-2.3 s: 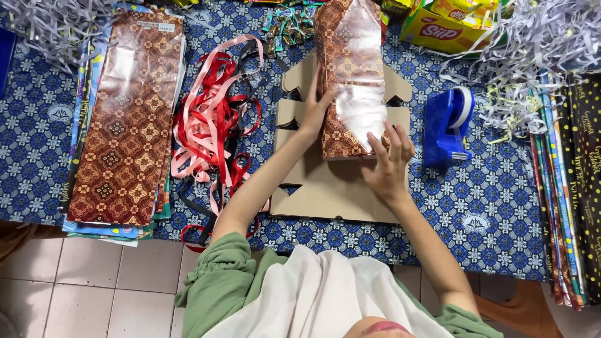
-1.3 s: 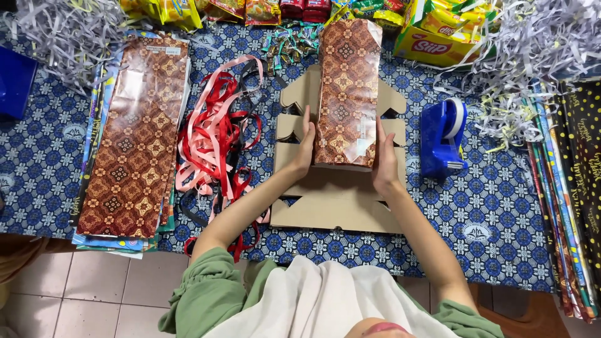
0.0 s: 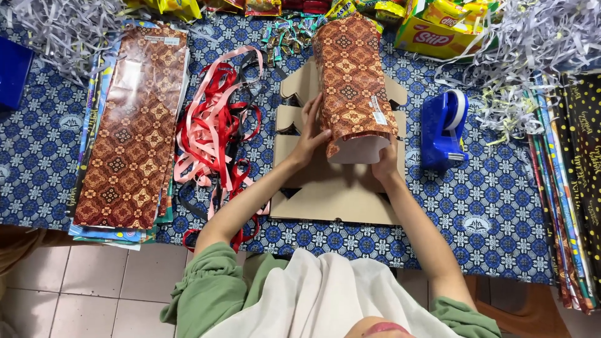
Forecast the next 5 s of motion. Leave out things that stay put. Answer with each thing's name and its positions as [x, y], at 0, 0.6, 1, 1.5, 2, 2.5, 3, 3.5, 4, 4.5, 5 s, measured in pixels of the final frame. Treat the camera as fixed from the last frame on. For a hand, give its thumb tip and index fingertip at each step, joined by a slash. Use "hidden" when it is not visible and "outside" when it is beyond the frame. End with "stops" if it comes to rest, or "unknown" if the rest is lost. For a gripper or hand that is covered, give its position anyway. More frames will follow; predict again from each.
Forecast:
box wrapped in brown batik paper: [352, 84] [359, 73] [352, 72] [353, 70] [351, 67] [349, 64] [351, 63] [355, 67] [357, 64] [351, 70] [353, 70]
left hand: [336, 131]/[323, 94] [343, 106]/[332, 60] [337, 102]/[332, 63] [338, 105]/[333, 70] [345, 101]/[332, 70] [347, 97]/[330, 72] [349, 102]/[332, 68] [345, 117]/[338, 80] [343, 126]/[318, 89] [335, 157]/[333, 133] [334, 161]/[333, 136]
right hand: [379, 142]/[372, 144] [384, 106]/[399, 80] [372, 107]/[397, 69] [370, 110]/[382, 70] [365, 111]/[390, 67] [359, 114]/[381, 70] [351, 114]/[392, 70] [350, 112]/[374, 78] [369, 94]/[374, 81] [356, 107]/[378, 90] [362, 152]/[360, 148]

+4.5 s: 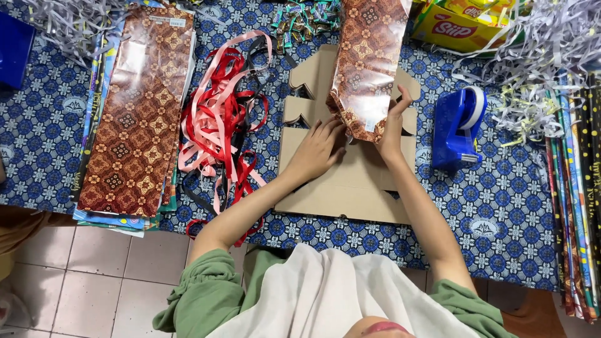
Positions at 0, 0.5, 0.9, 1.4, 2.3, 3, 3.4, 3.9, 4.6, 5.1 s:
left hand: [344, 150]/[344, 125] [344, 154]/[344, 128] [342, 154]/[349, 132] [341, 156]/[347, 137] [342, 158]/[343, 146] [336, 155]/[344, 140] [339, 148]/[344, 134] [330, 134]/[330, 119] [338, 150]/[344, 139] [339, 161]/[344, 147]
right hand: [371, 99]/[396, 81] [373, 145]/[371, 142] [367, 148]/[358, 141] [372, 149]/[369, 144] [369, 150]/[365, 150] [360, 156]/[349, 145] [359, 157]/[346, 148] [358, 158]/[346, 148] [361, 156]/[354, 149] [367, 150]/[376, 158]

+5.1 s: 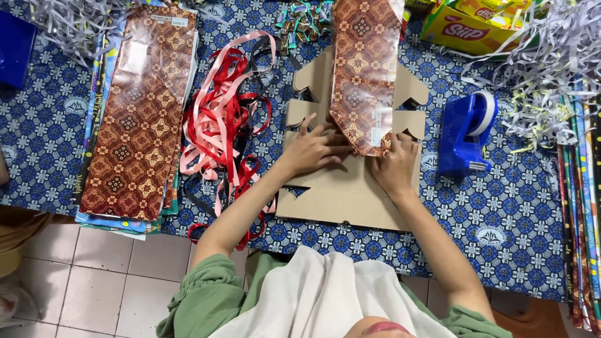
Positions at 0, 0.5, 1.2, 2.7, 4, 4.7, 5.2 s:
box wrapped in brown batik paper: [364, 65] [374, 62] [375, 62] [377, 59] [373, 61] [373, 60] [365, 58]
left hand: [342, 161]/[347, 148] [323, 124]/[321, 116] [339, 147]/[340, 133] [359, 112]/[365, 108] [353, 132]/[364, 127] [351, 119]/[365, 113] [352, 119]/[366, 112]
right hand: [371, 150]/[380, 159] [370, 151]/[377, 153] [358, 146]/[365, 145] [364, 119]/[375, 104] [378, 110]/[371, 112] [375, 114]/[371, 115] [398, 119]/[381, 101]

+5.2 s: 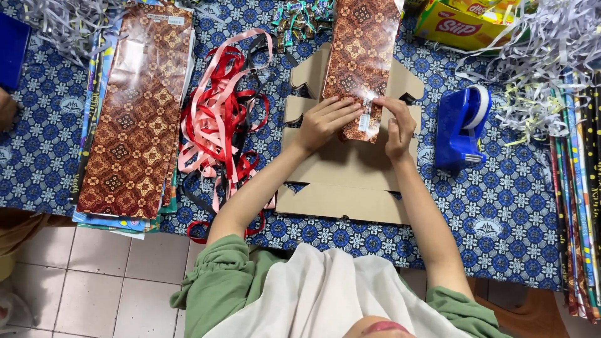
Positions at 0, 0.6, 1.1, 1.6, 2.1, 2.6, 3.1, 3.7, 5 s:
right hand: [394, 116]/[377, 99] [368, 112]/[366, 109] [381, 106]/[391, 93] [383, 105]/[378, 103] [373, 115]/[370, 108] [373, 113]/[372, 116] [375, 107]/[374, 108] [365, 125]/[357, 129] [364, 131]/[366, 133]

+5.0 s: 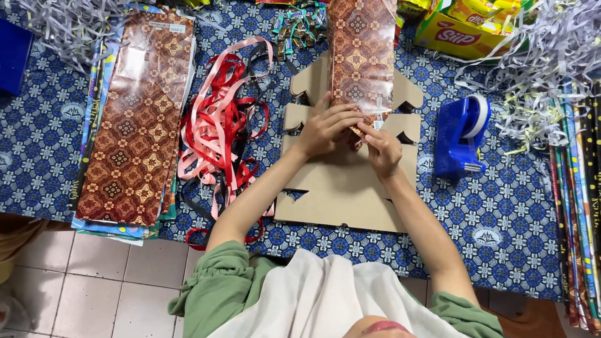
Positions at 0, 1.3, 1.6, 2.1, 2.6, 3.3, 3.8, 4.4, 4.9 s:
left hand: [356, 130]/[362, 119] [351, 139]/[354, 133] [350, 137]/[350, 135] [352, 137]/[353, 135] [353, 138]/[346, 127] [354, 138]/[349, 126] [351, 135]/[341, 141] [329, 142]/[352, 131] [355, 120]/[363, 96]
right hand: [364, 136]/[366, 138] [354, 139]/[356, 134] [353, 134]/[355, 136] [358, 134]/[362, 136] [359, 132]/[365, 130] [359, 133]/[358, 129] [352, 128]/[386, 108] [357, 122]/[370, 96] [365, 117]/[372, 97]

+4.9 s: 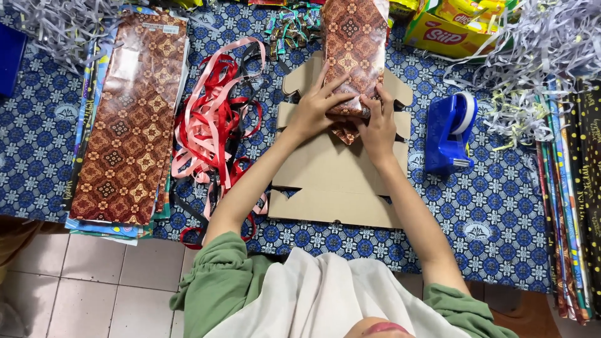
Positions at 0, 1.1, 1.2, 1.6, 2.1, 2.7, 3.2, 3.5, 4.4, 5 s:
box wrapped in brown batik paper: [353, 58] [342, 56] [342, 56] [342, 56] [352, 60] [356, 77] [357, 74] [352, 71] [346, 71] [346, 74]
left hand: [349, 119]/[356, 95] [337, 108]/[345, 90] [335, 107]/[345, 90] [333, 105]/[344, 89] [343, 120]/[344, 85] [352, 132]/[343, 95] [352, 126]/[338, 101] [346, 114]/[328, 87] [344, 119]/[340, 113] [342, 125]/[336, 117]
right hand: [358, 116]/[365, 96] [348, 132]/[346, 127] [358, 131]/[349, 121] [356, 125]/[353, 123] [356, 116]/[356, 118] [357, 110]/[362, 113] [352, 117]/[358, 110] [379, 124]/[389, 100] [361, 118]/[368, 112] [360, 122]/[365, 121]

